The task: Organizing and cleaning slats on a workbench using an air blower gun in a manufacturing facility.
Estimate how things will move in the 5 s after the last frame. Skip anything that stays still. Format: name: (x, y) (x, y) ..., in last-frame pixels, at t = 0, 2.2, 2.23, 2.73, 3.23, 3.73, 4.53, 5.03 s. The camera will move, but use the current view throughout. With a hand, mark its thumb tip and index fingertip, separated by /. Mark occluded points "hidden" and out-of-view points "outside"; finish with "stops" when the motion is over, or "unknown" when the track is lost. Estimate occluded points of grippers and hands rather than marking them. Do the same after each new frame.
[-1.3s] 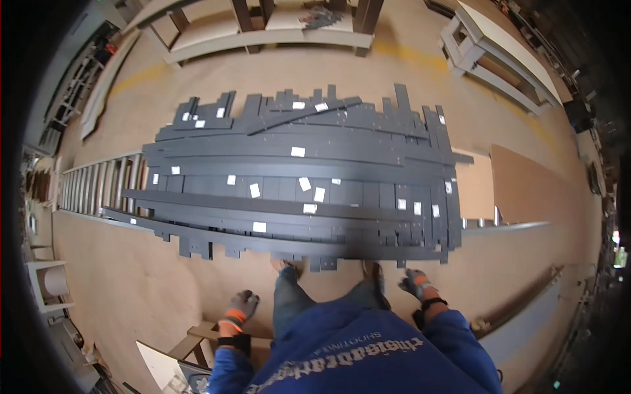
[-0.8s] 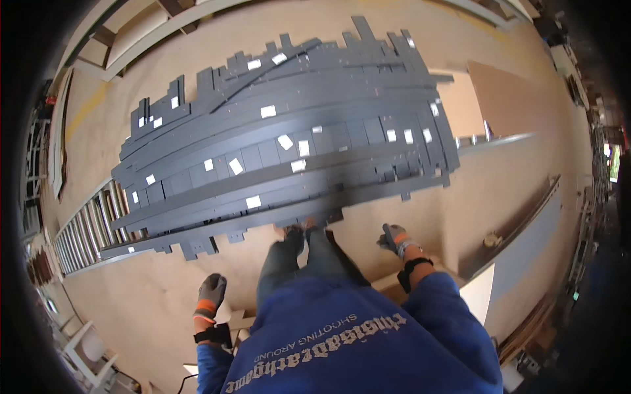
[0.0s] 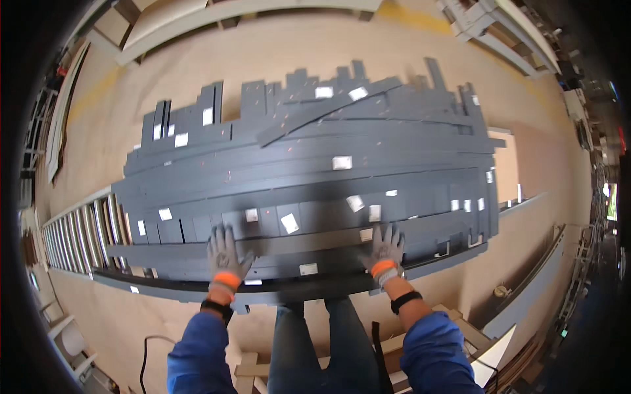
narrow dark gray slat: (306, 189) (327, 175) (326, 174) (321, 199) (316, 217) stops
narrow dark gray slat: (306, 180) (306, 180) (306, 180) (306, 180) (306, 180) (339, 171) (340, 177) (337, 181)
left hand: (251, 255)/(225, 227) (261, 201)/(257, 175) (260, 202)/(256, 175) (256, 215)/(256, 194) (271, 222)/(269, 204) (283, 198)/(272, 176) (268, 199)/(267, 177) (266, 199)/(268, 186)
right hand: (361, 254)/(381, 225) (333, 220)/(331, 214) (332, 221)/(329, 215) (332, 222)/(330, 215) (334, 220)/(335, 215) (332, 223)/(333, 212) (331, 223)/(333, 213) (331, 216)/(332, 211)

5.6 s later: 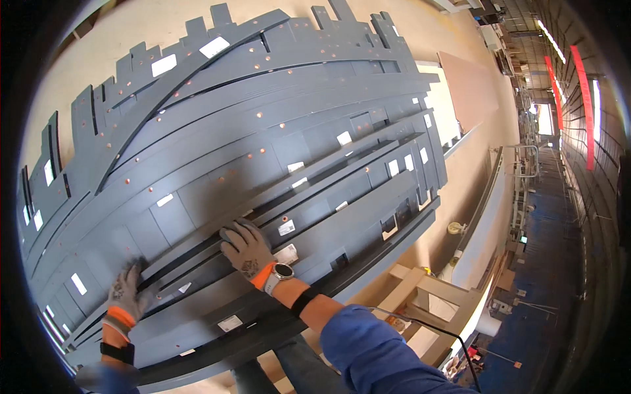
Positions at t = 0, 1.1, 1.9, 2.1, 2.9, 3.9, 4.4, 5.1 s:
bundle of long dark gray slats: hidden hidden hidden hidden hidden (230, 238) (222, 236) (196, 255)
narrow dark gray slat: (217, 254) (184, 275) (191, 271) (191, 271) (195, 264) hidden hidden hidden
narrow dark gray slat: (212, 234) (169, 269) (177, 266) (177, 267) (181, 257) hidden hidden hidden
long dark gray slat: (204, 166) (152, 194) (165, 221) (166, 223) (186, 232) hidden hidden hidden
long dark gray slat with white label: (197, 149) (197, 149) (197, 149) (197, 149) (197, 149) (197, 149) (197, 149) (163, 204)
left hand: (148, 296)/(132, 267) (130, 212)/(116, 187) (149, 241)/(138, 226) (149, 243)/(139, 230) (139, 258)/(140, 243) (171, 297)/(145, 254) (153, 221)/(122, 193) (145, 231)/(132, 198)
right hand: (226, 251)/(224, 243) (249, 243)/(237, 214) (252, 242)/(240, 211) (252, 245)/(238, 213) (239, 233)/(230, 217) (238, 240)/(227, 210) (242, 236)/(228, 210) (250, 245)/(238, 201)

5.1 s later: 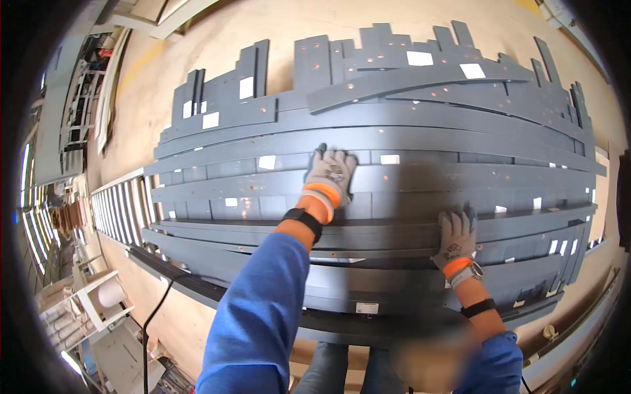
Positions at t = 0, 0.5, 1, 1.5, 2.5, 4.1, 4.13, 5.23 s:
bundle of long dark gray slats: (380, 237) (368, 237) (390, 236) (416, 237) (428, 237) (418, 233) (417, 233) (462, 265)
long dark gray slat with white label: (370, 178) (358, 177) (388, 211) (412, 223) hidden hidden hidden hidden
long dark gray slat with white label: (370, 139) (370, 139) (397, 165) (434, 176) (442, 200) hidden hidden hidden
left hand: (348, 194)/(349, 159) (344, 183)/(344, 162) (329, 183)/(336, 156) (334, 196)/(336, 154) (358, 211)/(369, 172) (358, 262)/(365, 211) (354, 256)/(363, 210) (333, 321)/(339, 265)
right hand: (432, 255)/(444, 214) (432, 256)/(447, 215) (433, 235)/(431, 218) (433, 239)/(431, 217) (433, 241)/(435, 214) (434, 255)/(441, 212) (434, 255)/(441, 211) (440, 273)/(429, 256)

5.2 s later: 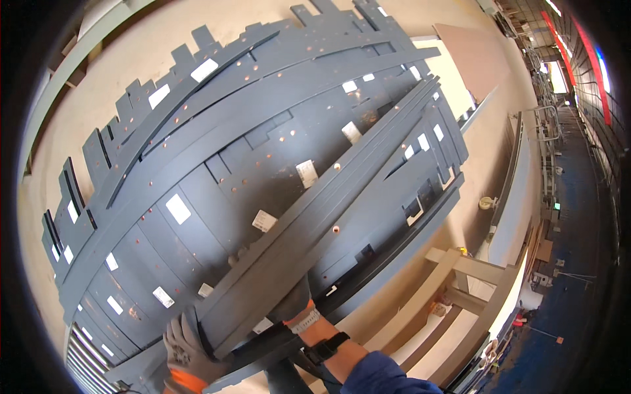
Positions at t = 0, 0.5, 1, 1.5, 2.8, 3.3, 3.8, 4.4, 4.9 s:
bundle of long dark gray slats: (296, 241) (381, 263) outside (486, 373) (504, 386) (513, 364) (539, 321) (552, 282) (556, 263)
left hand: (226, 354)/(184, 311) outside outside outside outside/(520, 369) (540, 340)/(537, 325) (566, 263)/(557, 258) (579, 238)/(569, 243) (571, 211)/(564, 224)
right hand: (288, 259)/(266, 253) (329, 351)/(307, 342) outside outside outside/(495, 386) (501, 368)/(501, 356) (537, 310)/(532, 304) (546, 262)/(540, 261) (558, 239)/(552, 241)

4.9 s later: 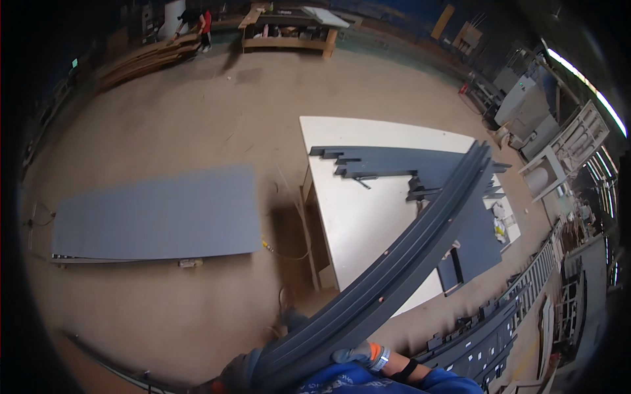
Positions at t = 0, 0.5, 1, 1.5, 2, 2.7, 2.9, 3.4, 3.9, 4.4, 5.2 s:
bundle of long dark gray slats: (355, 313) (333, 251) (350, 142) (373, 120) (380, 117) (381, 128) (383, 131) (372, 140) (376, 138) (380, 136) (377, 143)
long dark gray slat with white label: hidden hidden hidden hidden hidden hidden (395, 118) (377, 119) (376, 110) (370, 112) (370, 112)
long dark gray slat with white label: hidden hidden hidden hidden hidden hidden hidden (378, 136) (376, 129) (368, 128) (368, 128)
left hand: (279, 393)/(263, 351) (257, 298)/(255, 277) (257, 182)/(262, 158) (276, 133)/(280, 115) (299, 122)/(302, 112) (322, 133)/(323, 122) (329, 138)/(333, 127) (332, 132)/(330, 129) (334, 138)/(337, 125) (319, 144)/(315, 142) (348, 157)/(346, 146)
right hand: (337, 355)/(325, 342) (319, 293)/(308, 282) (313, 176)/(309, 168) (314, 135)/(312, 132) (334, 129)/(328, 126) (363, 138)/(350, 143) (362, 141)/(351, 143) (355, 148)/(347, 152) (363, 147)/(355, 148) (375, 150)/(363, 148) (368, 162)/(361, 167)

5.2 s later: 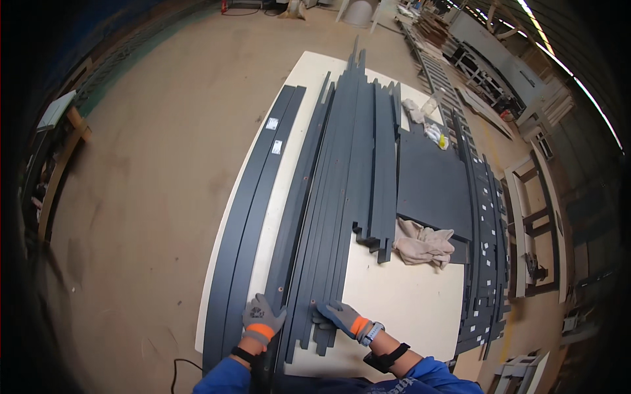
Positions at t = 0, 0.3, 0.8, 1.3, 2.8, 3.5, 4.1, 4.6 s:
bundle of long dark gray slats: (283, 261) (290, 263) (296, 247) (283, 277) stops
long dark gray slat with white label: (229, 251) (229, 251) (229, 251) (218, 271) (229, 260) (241, 259) (245, 261) (220, 259)
long dark gray slat with white label: (246, 251) (246, 251) (246, 251) (246, 251) (250, 259) (260, 273) stops
left hand: (285, 312)/(257, 295) (292, 303)/(266, 284) (296, 272)/(270, 257) (250, 306)/(209, 287) (254, 303)/(213, 289) (253, 302)/(230, 293) (246, 296)/(233, 290) (233, 276)/(222, 276)
right hand: (321, 305)/(316, 311) (310, 316)/(310, 318) (304, 339)/(309, 339) (300, 352)/(301, 345) (299, 353)/(302, 342) (300, 357)/(304, 350) (298, 350)/(301, 341) (265, 326)/(268, 305)

